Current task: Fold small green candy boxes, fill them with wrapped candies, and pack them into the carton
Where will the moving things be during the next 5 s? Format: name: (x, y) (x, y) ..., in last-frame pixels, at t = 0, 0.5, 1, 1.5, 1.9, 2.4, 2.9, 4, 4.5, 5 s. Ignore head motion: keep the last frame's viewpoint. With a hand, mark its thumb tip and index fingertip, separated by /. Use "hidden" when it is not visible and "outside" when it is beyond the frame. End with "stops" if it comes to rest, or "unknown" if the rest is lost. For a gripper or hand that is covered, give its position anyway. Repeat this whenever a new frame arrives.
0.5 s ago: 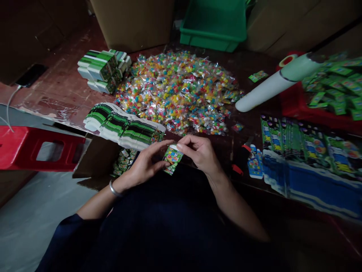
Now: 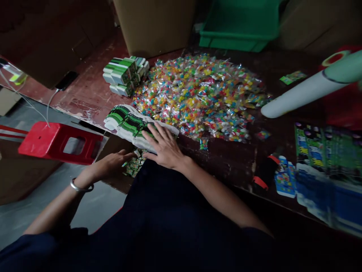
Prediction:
fanned stack of flat green boxes: (139, 127) (141, 128) (147, 132) (150, 132) stops
small green candy box: hidden hidden (183, 148) (185, 148) (185, 148) (185, 148) (185, 147) (182, 156) (189, 159) (186, 168)
left hand: (128, 165)/(137, 158) (140, 159)/(141, 157) (154, 138)/(148, 121) (160, 142)/(151, 122) (181, 157)/(181, 137) (181, 156)/(180, 137) (177, 152)/(177, 144) (186, 159)/(189, 157) (187, 158)/(183, 142) (189, 164)/(181, 152)
right hand: (143, 155)/(143, 132) (146, 152)/(141, 133) (183, 142)/(177, 134) (198, 141)/(194, 136) (192, 139)/(189, 131) (186, 147)/(188, 135) (189, 160)/(185, 155) (189, 160)/(194, 149) (191, 156)/(194, 145) (193, 156)/(196, 156)

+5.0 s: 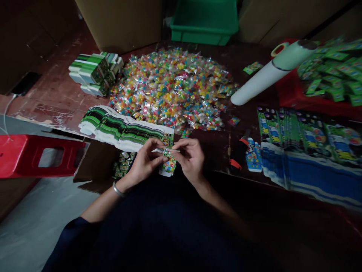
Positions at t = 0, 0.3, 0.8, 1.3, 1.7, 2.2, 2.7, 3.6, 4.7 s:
small green candy box: (169, 162) (169, 160) (168, 163) (155, 172) (170, 153) (170, 156) (170, 156) hidden hidden
small green candy box: (167, 140) (167, 140) (167, 140) (167, 140) (167, 140) (167, 140) (167, 140) (167, 143) (167, 157)
clear packet of colorful candies: (186, 132) (186, 132) (186, 132) (190, 134) (178, 143) hidden hidden hidden hidden
left hand: (171, 159)/(163, 148) (171, 162)/(163, 148) (169, 159)/(165, 151) (149, 171)/(156, 163) (168, 160)/(165, 153) (174, 162)/(169, 148) (171, 162)/(163, 145) unknown
right hand: (173, 151)/(177, 149) (168, 147)/(174, 149) (178, 147)/(175, 147) (191, 135)/(189, 134) (182, 143)/(181, 142) (174, 150)/(174, 148) (169, 147)/(173, 146) (166, 160)/(163, 150) (169, 163)/(178, 155)

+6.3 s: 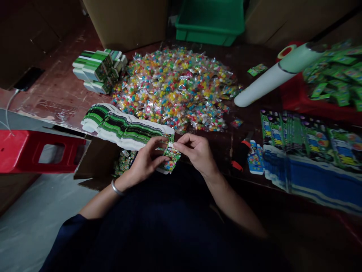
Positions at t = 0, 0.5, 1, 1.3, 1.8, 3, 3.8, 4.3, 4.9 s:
small green candy box: (171, 158) (168, 168) (160, 155) (180, 156) (175, 149) (160, 163) hidden hidden hidden
small green candy box: hidden (169, 140) (169, 140) (169, 140) (169, 140) (169, 140) (168, 146) (170, 159) (170, 148)
clear packet of colorful candies: hidden (216, 128) (215, 124) (191, 137) hidden hidden hidden hidden hidden
left hand: (170, 158)/(168, 142) (166, 162)/(161, 156) (159, 160)/(160, 157) (179, 158)/(177, 154) (176, 154)/(169, 136) (158, 162)/(161, 156) (166, 139)/(168, 146) (174, 165)/(177, 157) (170, 148)/(159, 131)
right hand: (173, 144)/(178, 148) (205, 131)/(207, 125) (216, 124)/(216, 123) (195, 135)/(197, 134) (182, 147)/(181, 137) (174, 152)/(171, 147) (172, 166)/(166, 166) (170, 167)/(180, 159) (175, 147)/(177, 136)

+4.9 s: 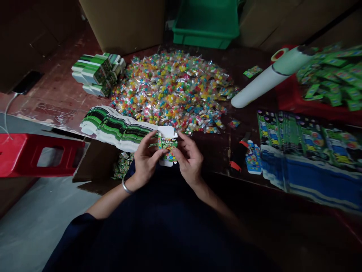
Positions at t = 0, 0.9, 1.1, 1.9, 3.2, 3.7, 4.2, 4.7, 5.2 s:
small green candy box: (168, 150) (167, 157) (170, 160) (163, 153) (172, 147) (171, 152) (170, 153) (171, 155) hidden
left hand: (168, 150)/(157, 132) (171, 157)/(161, 145) (170, 159)/(166, 143) (162, 160)/(157, 147) (171, 153)/(165, 134) (172, 156)/(171, 142) (171, 153)/(162, 141) (170, 157)/(167, 140) (132, 166)/(140, 159)
right hand: (173, 148)/(175, 138) (169, 147)/(174, 147) (170, 145)/(176, 149) (189, 130)/(186, 121) (182, 136)/(175, 134) (175, 144)/(172, 140) (172, 144)/(175, 141) (171, 140)/(174, 144) (166, 157)/(166, 144)

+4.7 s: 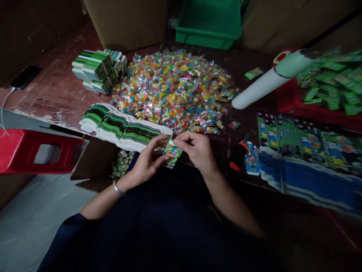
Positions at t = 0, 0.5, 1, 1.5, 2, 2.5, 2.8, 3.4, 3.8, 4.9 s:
small green candy box: hidden (166, 144) (168, 141) (167, 156) (168, 151) (171, 153) (170, 155) (170, 158) (166, 162) (178, 151)
left hand: (171, 156)/(169, 139) (133, 165)/(140, 158) (161, 147)/(160, 154) (171, 163)/(177, 149) (173, 151)/(171, 148) (173, 156)/(170, 139) (173, 154)/(166, 144) (168, 158)/(169, 139) (168, 157)/(165, 148) (176, 156)/(174, 153)
right hand: (172, 140)/(176, 144) (167, 157)/(167, 144) (178, 155)/(172, 155) (169, 166)/(170, 145) (173, 152)/(175, 152) (175, 147)/(177, 139) (177, 146)/(178, 145) (172, 143)/(177, 146) (177, 148)/(176, 145) (192, 134)/(189, 132)

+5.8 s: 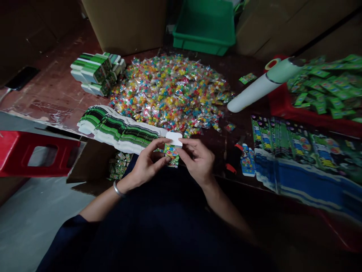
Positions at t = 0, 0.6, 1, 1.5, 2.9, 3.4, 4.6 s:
small green candy box: hidden hidden hidden (163, 147) (165, 152) (168, 156) (166, 164)
left hand: (173, 158)/(169, 143) (169, 158)/(163, 146) (168, 160)/(169, 146) (123, 166)/(130, 157) (168, 152)/(165, 151) (170, 157)/(168, 144) (168, 159)/(165, 151)
right hand: (177, 148)/(177, 140) (170, 147)/(174, 147) (170, 146)/(173, 150) (163, 161)/(162, 150) (168, 153)/(171, 156) (174, 148)/(174, 144) (178, 144)/(177, 146)

